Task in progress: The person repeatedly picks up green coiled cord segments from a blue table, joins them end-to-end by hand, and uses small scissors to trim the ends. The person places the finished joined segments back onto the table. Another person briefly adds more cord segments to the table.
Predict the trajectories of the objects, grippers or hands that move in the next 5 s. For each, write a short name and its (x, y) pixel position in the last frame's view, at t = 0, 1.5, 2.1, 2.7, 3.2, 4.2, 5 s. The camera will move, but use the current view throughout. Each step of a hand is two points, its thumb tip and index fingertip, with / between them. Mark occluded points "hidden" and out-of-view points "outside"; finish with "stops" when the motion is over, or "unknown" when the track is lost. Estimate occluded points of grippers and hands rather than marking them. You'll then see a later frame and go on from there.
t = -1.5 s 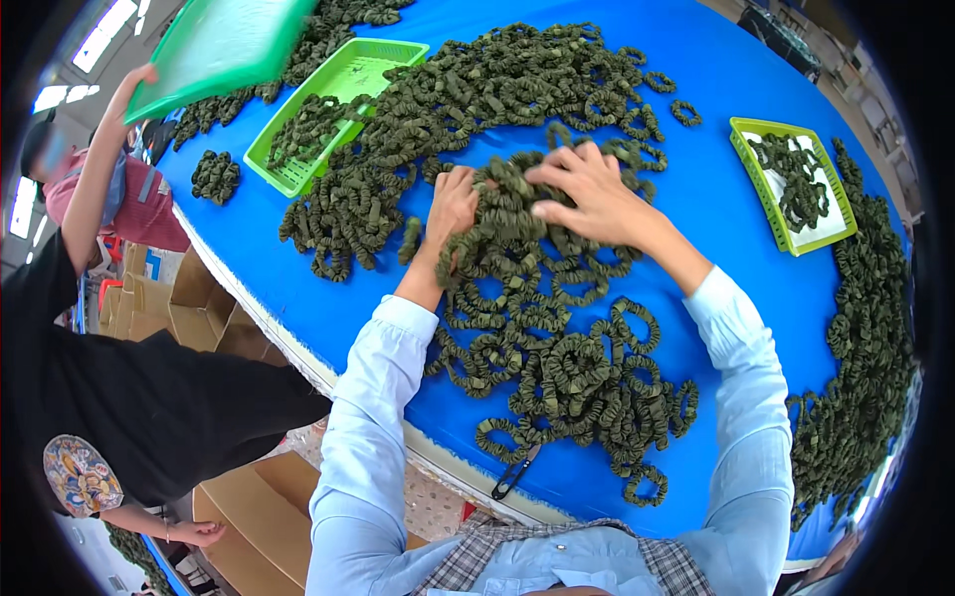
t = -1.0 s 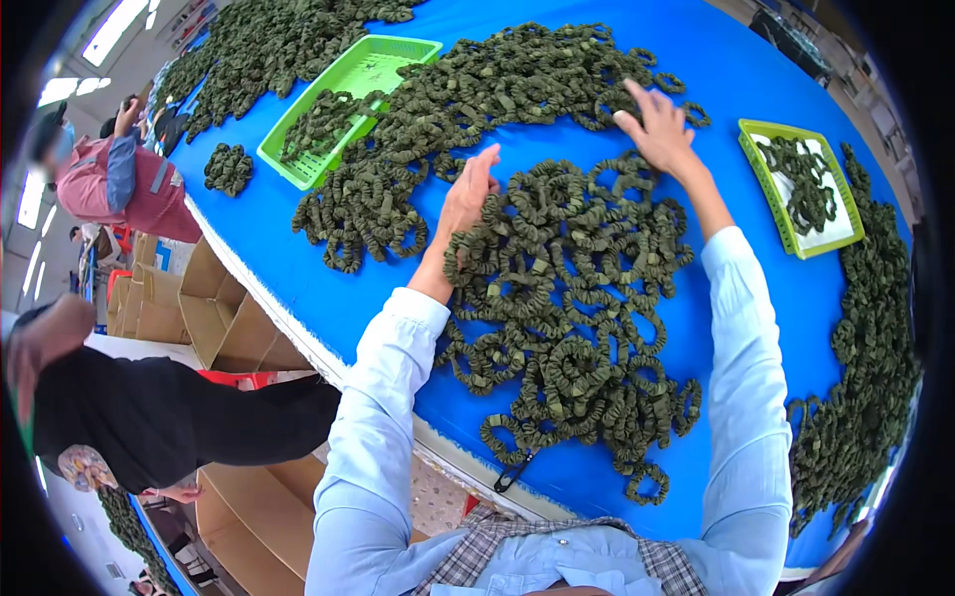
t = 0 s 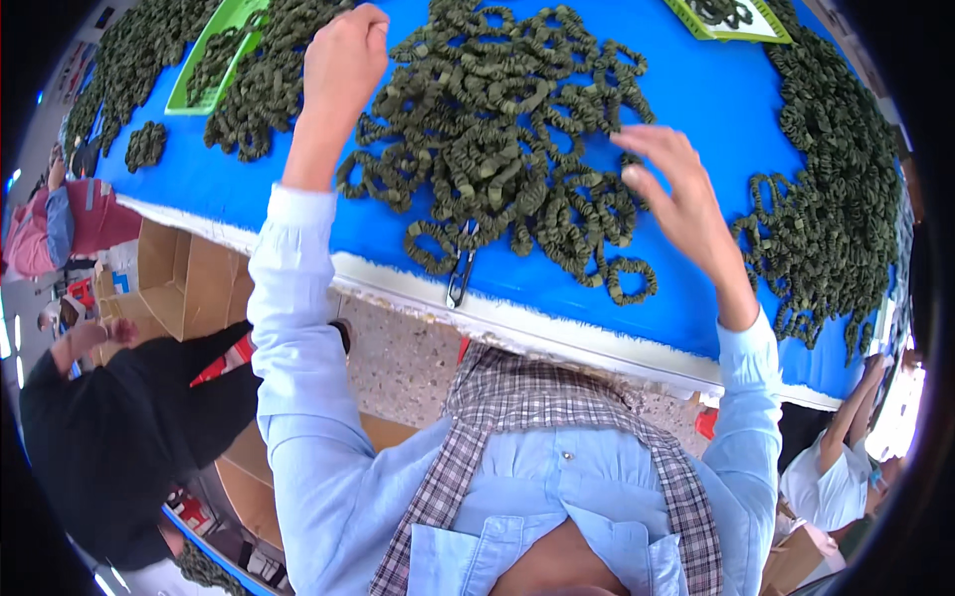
small black scissors: (463, 265) (356, 211) (367, 209) stops
green coiled fabric loop: hidden (637, 266) (645, 260) (650, 263) (641, 284) stops
left hand: (376, 28)/(386, 19) (374, 198)/(360, 191) (623, 245)/(631, 239) (618, 242)/(634, 242) (646, 263)/(647, 252) (603, 239)/(610, 244) (622, 274)/(633, 260)
right hand: (630, 178)/(622, 142) (631, 266)/(644, 254) (659, 273)/(666, 269) (683, 270)/(669, 262) (657, 279)/(646, 265) (694, 262)/(683, 285) (691, 252)/(677, 265)

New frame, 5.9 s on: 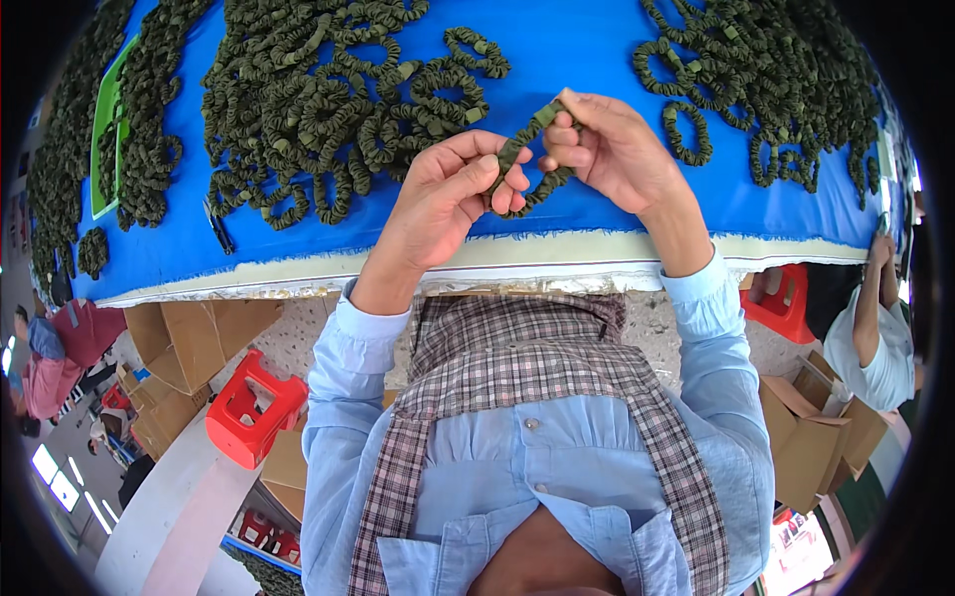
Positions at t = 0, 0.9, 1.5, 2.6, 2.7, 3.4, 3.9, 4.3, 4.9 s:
green coiled fabric loop: (533, 158) (514, 139) (519, 141) (518, 146) (514, 143) (527, 119) (535, 94) (550, 127) (549, 164)
left hand: (497, 156)/(520, 152) (467, 121)/(494, 102) (492, 116)/(515, 111) (518, 104)/(518, 114) (504, 102)/(507, 111) (511, 70)/(520, 77) (517, 94)/(504, 63) (540, 120)/(537, 87) (490, 142)/(506, 120)
right hand: (572, 89)/(562, 121) (550, 146)/(539, 136) (544, 158)/(536, 143) (552, 131)/(528, 146) (539, 143)/(529, 121) (583, 127)/(561, 88) (581, 107)/(568, 73) (581, 95)/(559, 87) (608, 102)/(601, 149)

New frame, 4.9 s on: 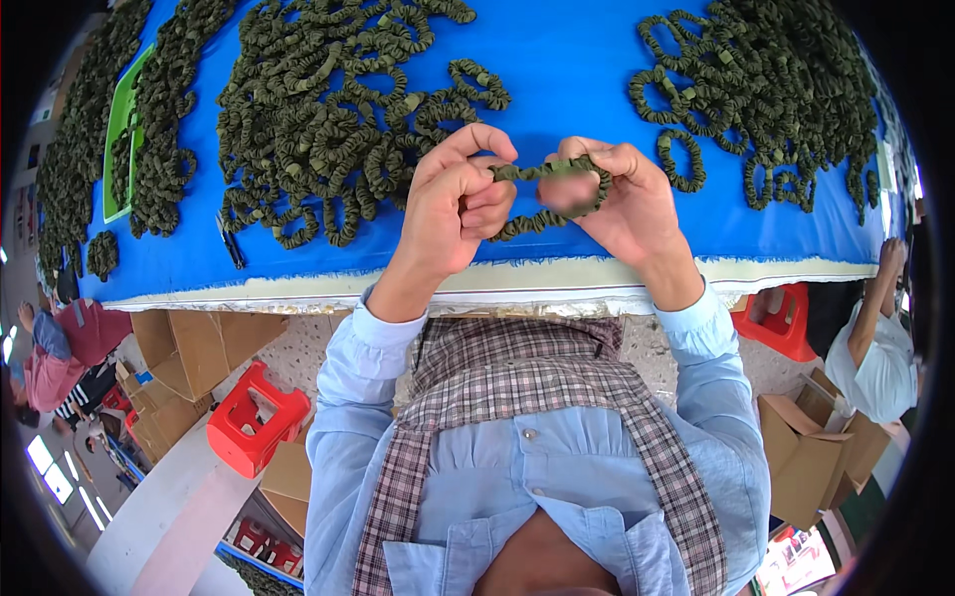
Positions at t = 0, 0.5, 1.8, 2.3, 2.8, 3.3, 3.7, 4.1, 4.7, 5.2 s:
green coiled fabric loop: (545, 195) (549, 190) (531, 188) (546, 177) (550, 180) (547, 174) (555, 163) (542, 165) (539, 174) (543, 179)
left hand: (490, 174)/(505, 154) (535, 170)/(539, 159) (510, 176)/(525, 156) (570, 168)/(560, 134) (501, 163)/(518, 157) (560, 185)/(558, 165) (527, 174)/(528, 156) (540, 177)/(537, 135) (562, 186)/(559, 146) (557, 175)/(550, 165)
right hand: (601, 135)/(594, 181) (584, 156)/(587, 180) (536, 180)/(535, 186) (579, 148)/(583, 174) (585, 141)/(583, 172) (587, 149)/(586, 164) (612, 132)/(608, 148) (571, 152)/(562, 168) (576, 148)/(573, 171) (591, 150)/(587, 170)

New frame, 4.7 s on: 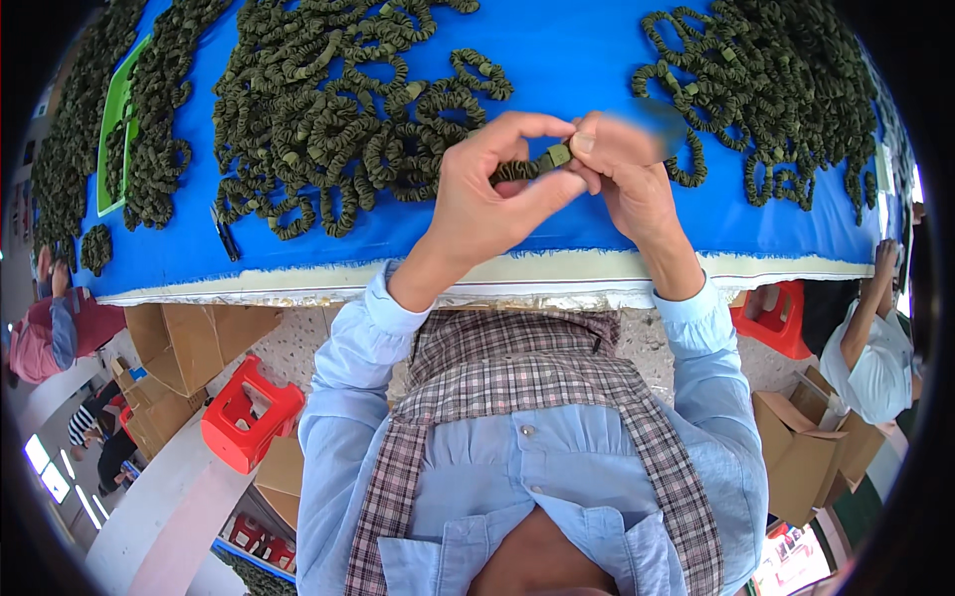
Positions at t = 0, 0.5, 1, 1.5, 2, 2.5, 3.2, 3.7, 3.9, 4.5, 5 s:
green coiled fabric loop: (543, 164) (546, 169) (622, 127) hidden hidden hidden hidden hidden hidden hidden hidden
green coiled fabric loop: (480, 74) (480, 74) (480, 74) (480, 74) (498, 98) (517, 121) (525, 131) (515, 144) (506, 151) (512, 168) (516, 173)
left hand: (566, 177)/(563, 136) (561, 165)/(554, 155) (538, 178)/(535, 138) (547, 218)/(555, 194) (470, 117)/(456, 92) (495, 133)/(489, 101) (480, 159)/(490, 115) (503, 135)/(508, 115) (515, 133)/(502, 125) (468, 132)/(484, 146) (448, 139)/(463, 173)
right hand: (580, 138)/(577, 162) (596, 141)/(591, 161) (642, 110)/(636, 110) (629, 26)/(632, 18) (517, 109)/(524, 102) (544, 123)/(530, 117) (580, 102)/(567, 120) (531, 146)/(525, 136) (522, 154)/(519, 128) (545, 134)/(530, 109) (509, 190)/(515, 132)

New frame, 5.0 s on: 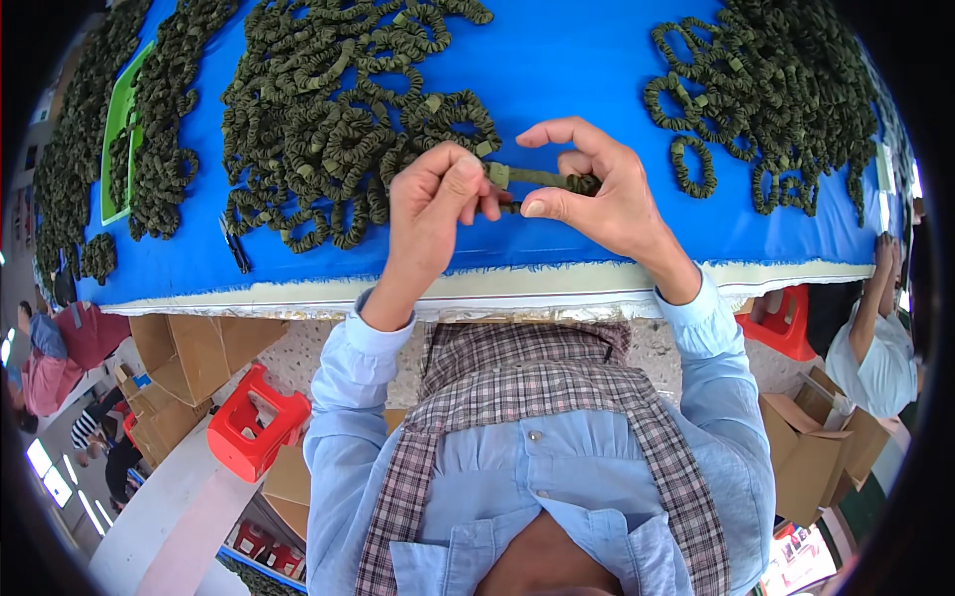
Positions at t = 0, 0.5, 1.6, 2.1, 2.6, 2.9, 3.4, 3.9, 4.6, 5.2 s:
left hand: (467, 154)/(480, 187) (483, 157)/(496, 185) (456, 172)/(455, 198) (469, 182)/(467, 204) (506, 179)/(507, 199) (483, 179)/(485, 194) (503, 161)/(508, 186) (474, 160)/(488, 175) (506, 166)/(509, 184) (496, 168)/(498, 199)
right hand: (526, 205)/(531, 146) (534, 180)/(534, 166) (609, 145)/(594, 127) (564, 143)/(560, 153) (530, 197)/(524, 173) (564, 165)/(560, 152) (533, 182)/(530, 154) (531, 188)/(530, 164) (533, 188)/(518, 142) (515, 204)/(511, 172)

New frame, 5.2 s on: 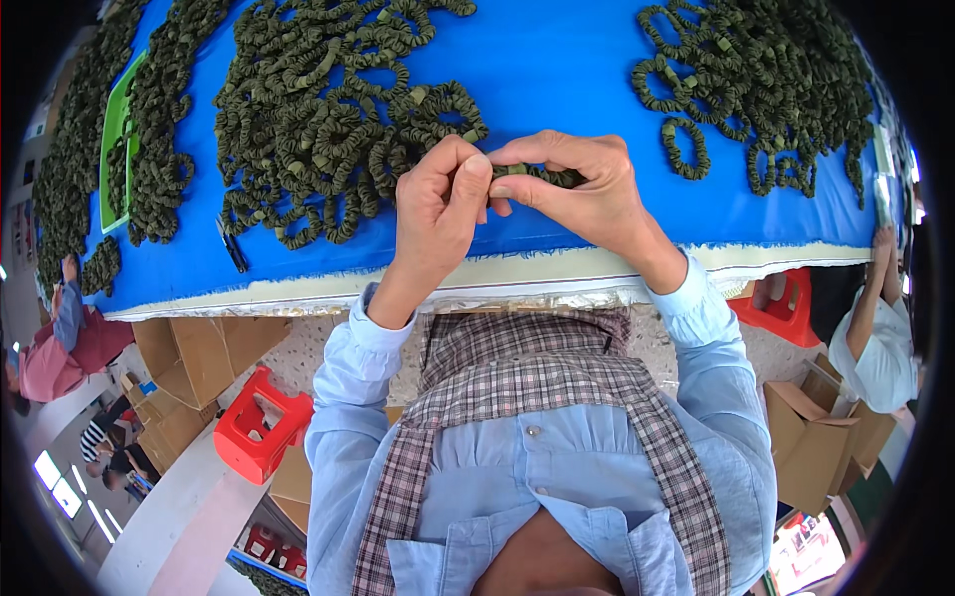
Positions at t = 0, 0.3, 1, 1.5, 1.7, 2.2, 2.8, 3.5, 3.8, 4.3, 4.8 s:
green coiled fabric loop: (525, 177) (513, 175) (525, 176) (524, 180) (527, 179) (527, 184) (527, 178) (505, 161) (514, 159) (509, 157) (503, 152)
left hand: (482, 155)/(487, 187) (443, 159)/(458, 182) (485, 156)/(492, 182) (475, 160)/(486, 180) (474, 162)/(483, 186) (510, 166)/(505, 187) (488, 158)/(492, 180) (450, 143)/(473, 143) (435, 137)/(462, 147) (419, 137)/(449, 146) (439, 135)/(461, 131)
right hand: (503, 191)/(498, 160) (519, 176)/(522, 154) (510, 190)/(504, 155) (509, 193)/(510, 173) (519, 188)/(516, 168) (552, 134)/(518, 115) (524, 186)/(521, 161) (538, 152)/(526, 108) (578, 127)/(557, 98) (581, 118)/(562, 90) (559, 125)/(533, 92)

